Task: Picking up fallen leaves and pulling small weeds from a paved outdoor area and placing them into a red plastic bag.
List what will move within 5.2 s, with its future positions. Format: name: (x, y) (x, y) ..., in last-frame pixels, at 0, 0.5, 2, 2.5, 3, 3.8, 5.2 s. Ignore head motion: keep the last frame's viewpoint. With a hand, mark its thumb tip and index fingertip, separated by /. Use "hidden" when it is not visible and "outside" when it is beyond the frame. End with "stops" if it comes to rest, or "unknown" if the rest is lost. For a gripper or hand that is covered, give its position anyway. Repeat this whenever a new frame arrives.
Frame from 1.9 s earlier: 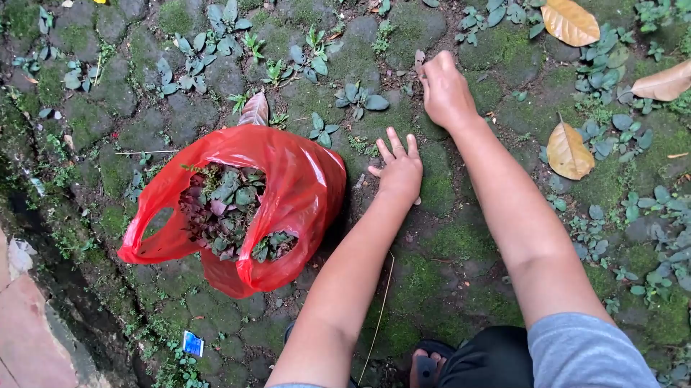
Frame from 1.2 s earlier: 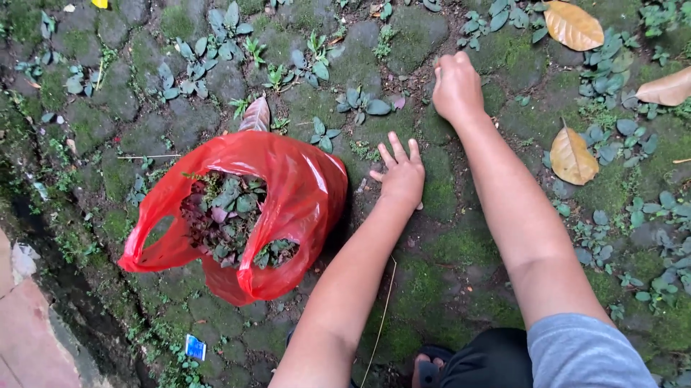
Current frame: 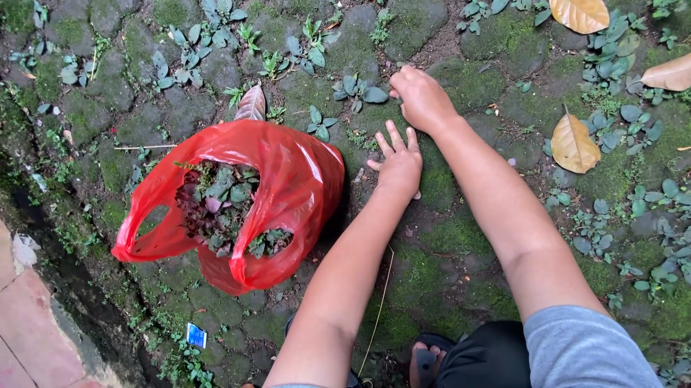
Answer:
red plastic bag: (242, 203) (242, 203) (255, 182) (169, 184) (158, 192) stops
small bunch of weed scraps: (397, 97) (460, 106) hidden hidden hidden hidden hidden
left hand: (417, 199)/(408, 129) (419, 193)/(413, 123) (112, 161)/(125, 159) unknown
right hand: (411, 97)/(399, 96) (455, 82)/(460, 90) (220, 224)/(249, 224) (76, 222)/(120, 213) (172, 142)/(186, 142) (299, 141)/(291, 128) (282, 137)/(288, 137)

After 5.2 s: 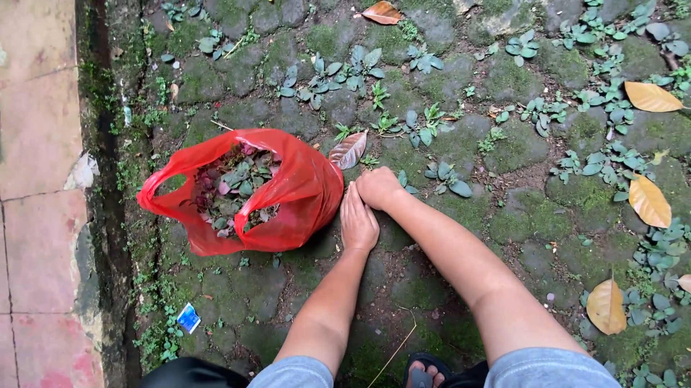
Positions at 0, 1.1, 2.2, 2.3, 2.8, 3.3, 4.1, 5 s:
right hand: (359, 186)/(363, 186) (368, 160)/(372, 161) (380, 133)/(388, 130) (382, 132)/(391, 131) (427, 122)/(420, 107) (420, 129)/(428, 113) (423, 123)/(425, 126) (423, 130)/(424, 133)

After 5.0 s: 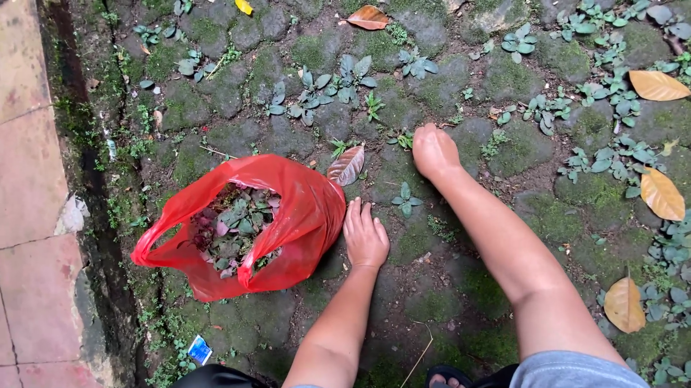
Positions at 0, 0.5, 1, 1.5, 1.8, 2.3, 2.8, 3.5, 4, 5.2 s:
right hand: (422, 140)/(424, 143) (421, 141)/(422, 143) (442, 123)/(448, 122) (396, 144)/(396, 136) (408, 134)/(406, 128) (392, 139)/(406, 132) (378, 172)/(381, 166) (408, 184)/(416, 178) (405, 202)/(412, 197) (441, 207)/(442, 183)

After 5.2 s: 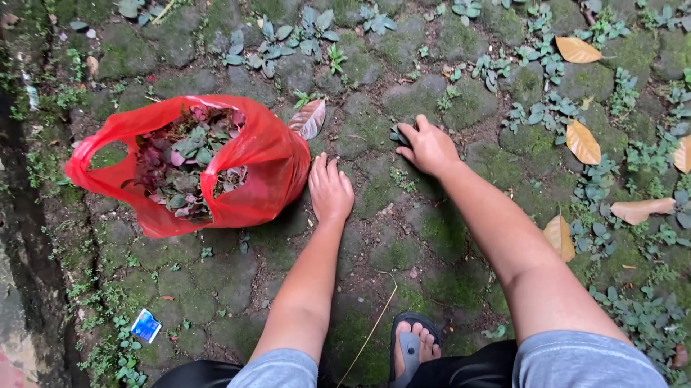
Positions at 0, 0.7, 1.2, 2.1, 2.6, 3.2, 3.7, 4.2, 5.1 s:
bunch of broad-leaved green weeds: (401, 135) (401, 134) (410, 136) (411, 156) (413, 151) (435, 144) (412, 144) (345, 76) hidden
left hand: (340, 172)/(334, 160) (340, 173)/(335, 161) (340, 172)/(334, 160) (341, 173)/(336, 160) (342, 173)/(336, 161) (343, 172)/(337, 159) (347, 172)/(339, 155) (311, 113)/(325, 111) (88, 90)/(122, 103)
right hand: (400, 152)/(401, 128) (407, 143)/(407, 135) (417, 142)/(417, 138) (412, 142)/(418, 150) (415, 143)/(420, 150) (430, 129)/(436, 129) (410, 130)/(414, 131) (335, 47)/(342, 58) (118, 110)/(136, 112)

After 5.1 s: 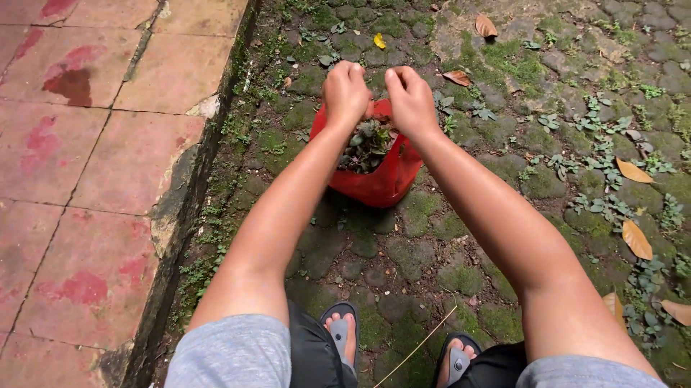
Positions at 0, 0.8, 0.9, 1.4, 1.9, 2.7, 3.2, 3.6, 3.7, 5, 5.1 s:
bunch of grey-green weeds: (482, 110) (482, 110) (482, 110) (482, 110) (482, 110) (482, 110) (484, 107) (517, 126) (536, 138) (463, 80) (452, 71)
left hand: (361, 67)/(368, 80) (503, 98)/(498, 117) (504, 111)/(494, 121) (484, 147)/(481, 142) (464, 171)/(459, 153) (459, 173)/(451, 156) (460, 172)/(452, 155) (460, 170)/(452, 155) (459, 172)/(451, 155) (474, 81)/(472, 81) (430, 62)/(425, 66)
right hand: (388, 74)/(382, 82) (512, 76)/(504, 102) (506, 94)/(504, 109) (514, 146)/(513, 152) (485, 161)/(487, 158) (455, 124)/(452, 124) (483, 110)/(480, 110) (508, 128)/(509, 127) (523, 143)/(523, 142) unknown

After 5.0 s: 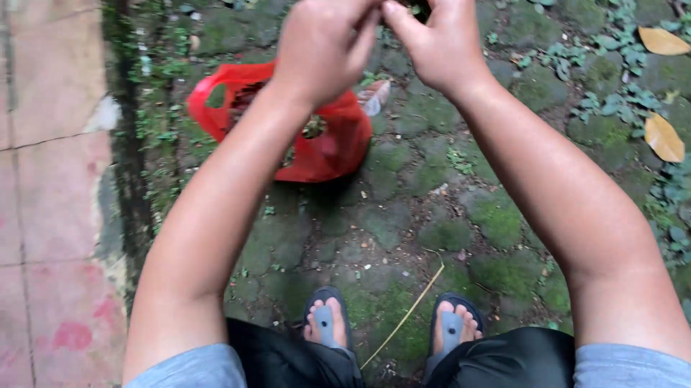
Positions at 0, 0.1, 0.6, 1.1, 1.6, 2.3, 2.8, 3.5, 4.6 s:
pinkish-brown veined leaf: (374, 97) (374, 97) (374, 97) (359, 102) (377, 98) (381, 94) (402, 81) hidden hidden
bunch of grey-green weeds: (362, 15) (333, 12) hidden hidden hidden hidden hidden hidden hidden
left hand: (377, 14)/(375, 14) (296, 6)/(294, 14) (293, 50)/(304, 41) (402, 99)/(393, 84) (379, 85)/(377, 84) (384, 82)/(384, 83) (410, 73)/(406, 52) (446, 115)/(449, 115) (444, 161)/(446, 160)

